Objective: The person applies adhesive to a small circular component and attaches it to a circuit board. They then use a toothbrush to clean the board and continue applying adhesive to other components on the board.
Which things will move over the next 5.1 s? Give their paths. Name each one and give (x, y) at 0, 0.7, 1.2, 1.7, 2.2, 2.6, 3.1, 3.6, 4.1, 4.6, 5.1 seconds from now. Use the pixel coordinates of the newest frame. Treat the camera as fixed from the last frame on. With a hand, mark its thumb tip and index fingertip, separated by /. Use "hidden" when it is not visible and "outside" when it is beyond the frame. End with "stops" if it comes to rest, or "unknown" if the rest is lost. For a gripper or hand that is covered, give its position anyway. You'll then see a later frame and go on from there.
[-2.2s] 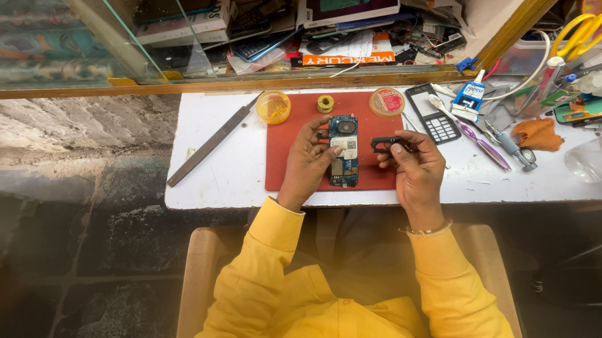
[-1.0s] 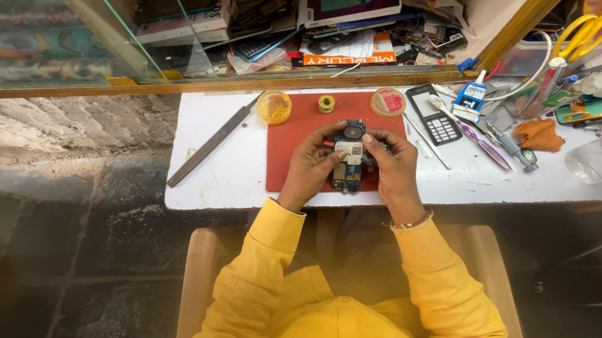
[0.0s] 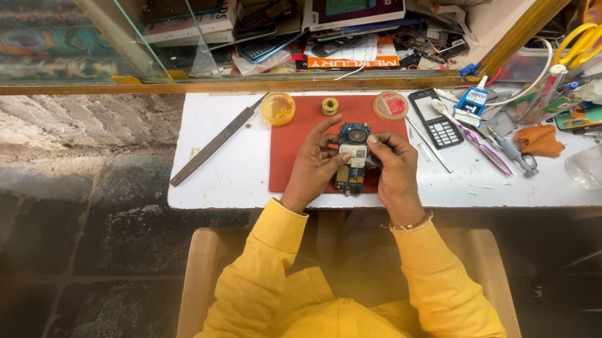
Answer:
black plastic speaker cover: (373, 161) (380, 148) (381, 143) (376, 139) (385, 144) (378, 143) (371, 141) (358, 137) (351, 132) stops
left hand: (349, 159)/(339, 117) (347, 155)/(334, 118) (347, 155)/(334, 119) (348, 154)/(334, 119) (348, 154)/(335, 119) (348, 154)/(336, 120) (348, 153)/(336, 120) (346, 151)/(337, 119) (345, 150)/(337, 120) (343, 149)/(338, 120) (326, 133)/(340, 126)
right hand: (373, 140)/(370, 140) (385, 145)/(384, 126) (389, 147)/(391, 128) (386, 149)/(390, 127) (393, 145)/(397, 122) (377, 150)/(391, 128) (364, 155)/(375, 127) (365, 149)/(371, 123) (360, 145)/(355, 122) (358, 143)/(353, 122) (352, 145)/(347, 122)

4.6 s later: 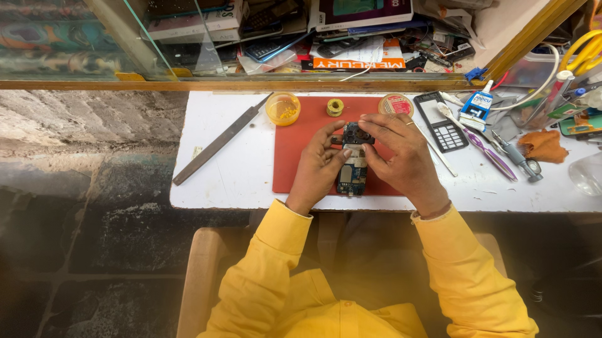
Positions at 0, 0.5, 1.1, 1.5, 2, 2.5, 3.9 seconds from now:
left hand: (349, 152)/(344, 123) (333, 135)/(346, 128) (334, 133)/(347, 133) (340, 140)/(337, 132) (341, 143)/(341, 135) (342, 139)/(341, 130) (325, 137)/(339, 133)

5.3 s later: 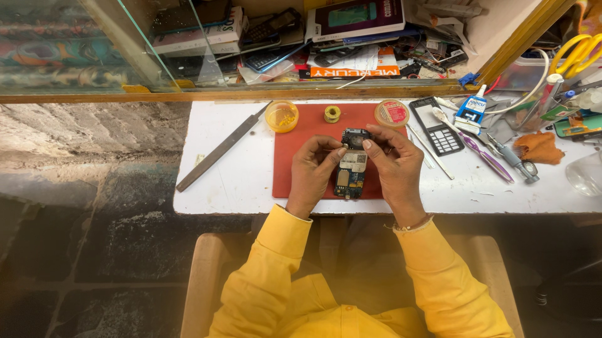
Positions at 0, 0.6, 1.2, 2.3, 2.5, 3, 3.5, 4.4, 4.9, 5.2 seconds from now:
phone circuit board: (353, 164) (351, 165) (351, 165) (351, 167) (350, 167) (350, 168) (348, 169) (351, 158) (355, 143) (356, 144)
left hand: (342, 151)/(339, 146) (333, 144)/(336, 144) (335, 146)/(336, 143) (337, 148)/(336, 138) (339, 148)/(342, 139) (335, 146)/(340, 139) (339, 149)/(337, 144) (339, 150)/(337, 135) (347, 149)/(348, 134) (350, 149)/(350, 135)
right hand: (366, 144)/(370, 127) (365, 144)/(369, 128) (364, 144)/(367, 128) (362, 147)/(366, 131) (361, 147)/(364, 131) (361, 148)/(364, 132) (360, 151)/(362, 136) (362, 153)/(367, 141) (366, 152)/(372, 134) (367, 150)/(371, 135)

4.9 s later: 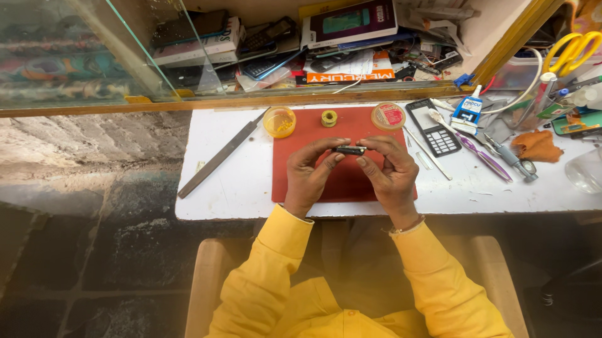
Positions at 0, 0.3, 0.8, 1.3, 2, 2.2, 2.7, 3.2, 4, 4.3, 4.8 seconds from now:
black plastic speaker cover: (349, 149) (349, 151) (350, 152) (349, 150) (346, 148) (341, 145) (337, 145) (343, 153) (343, 155) (350, 142) (361, 142)
left hand: (341, 157)/(341, 142) (344, 157)/(343, 143) (345, 158)/(345, 147) (343, 157)/(342, 146) (339, 154)/(336, 144) (332, 148)/(329, 138) (329, 150)/(324, 138) (342, 158)/(343, 147) (340, 160)/(343, 147) (345, 160)/(337, 131) (346, 152)/(343, 139)
right hand: (359, 159)/(365, 141) (361, 157)/(364, 143) (361, 156)/(360, 148) (359, 155)/(359, 144) (355, 157)/(359, 138) (352, 153)/(354, 140) (349, 153)/(353, 140) (352, 159)/(356, 144) (350, 158)/(357, 151) (365, 148)/(369, 137) (369, 154)/(377, 136)

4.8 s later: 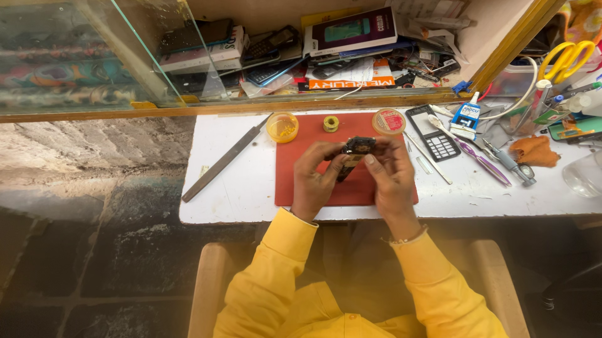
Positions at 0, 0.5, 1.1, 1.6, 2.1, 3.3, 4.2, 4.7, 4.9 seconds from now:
black plastic speaker cover: (360, 146) (371, 158) (367, 161) hidden hidden (375, 136) (357, 136) (354, 141) (354, 141)
left hand: (345, 155)/(343, 142) (360, 167)/(354, 151) (361, 165)/(357, 157) (362, 167)/(355, 158) (352, 167)/(338, 135) (344, 152)/(349, 151) (344, 153)/(350, 143) (337, 149)/(347, 146) (336, 150)/(348, 146)
right hand: (368, 157)/(376, 140) (371, 163)/(375, 151) (371, 165)/(368, 153) (369, 162)/(367, 158) (372, 168)/(374, 165) (376, 138)/(379, 124) (372, 141)/(358, 136) (369, 145)/(363, 128) (367, 143)/(364, 127)

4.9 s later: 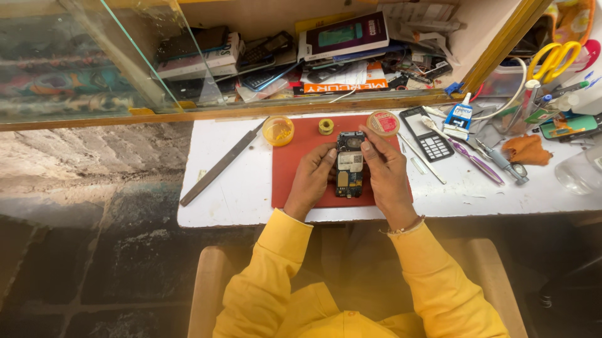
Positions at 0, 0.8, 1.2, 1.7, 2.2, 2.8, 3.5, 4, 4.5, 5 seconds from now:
phone circuit board: (350, 163) (357, 166) (359, 158) (350, 143) (353, 153) (347, 168) (347, 172) (345, 173) (352, 171) (352, 170)
black plastic speaker cover: (351, 142) (361, 143) (369, 142) (353, 125) hidden hidden hidden hidden hidden hidden
left hand: (334, 150)/(345, 147) (340, 149)/(340, 138) (371, 176)/(352, 143) (354, 159)/(344, 129) (346, 155)/(356, 147) (336, 166)/(344, 151) (335, 181)/(339, 163) (337, 187)/(341, 176) (336, 186)/(342, 173) (334, 184)/(339, 170)
right hand: (364, 144)/(360, 128) (369, 149)/(372, 136) (378, 152)/(381, 143) (364, 173)/(363, 167) (353, 180)/(355, 173) (389, 163)/(394, 152) (373, 183)/(375, 171) (357, 194)/(350, 173) (395, 184)/(392, 182) (446, 141)/(454, 136)

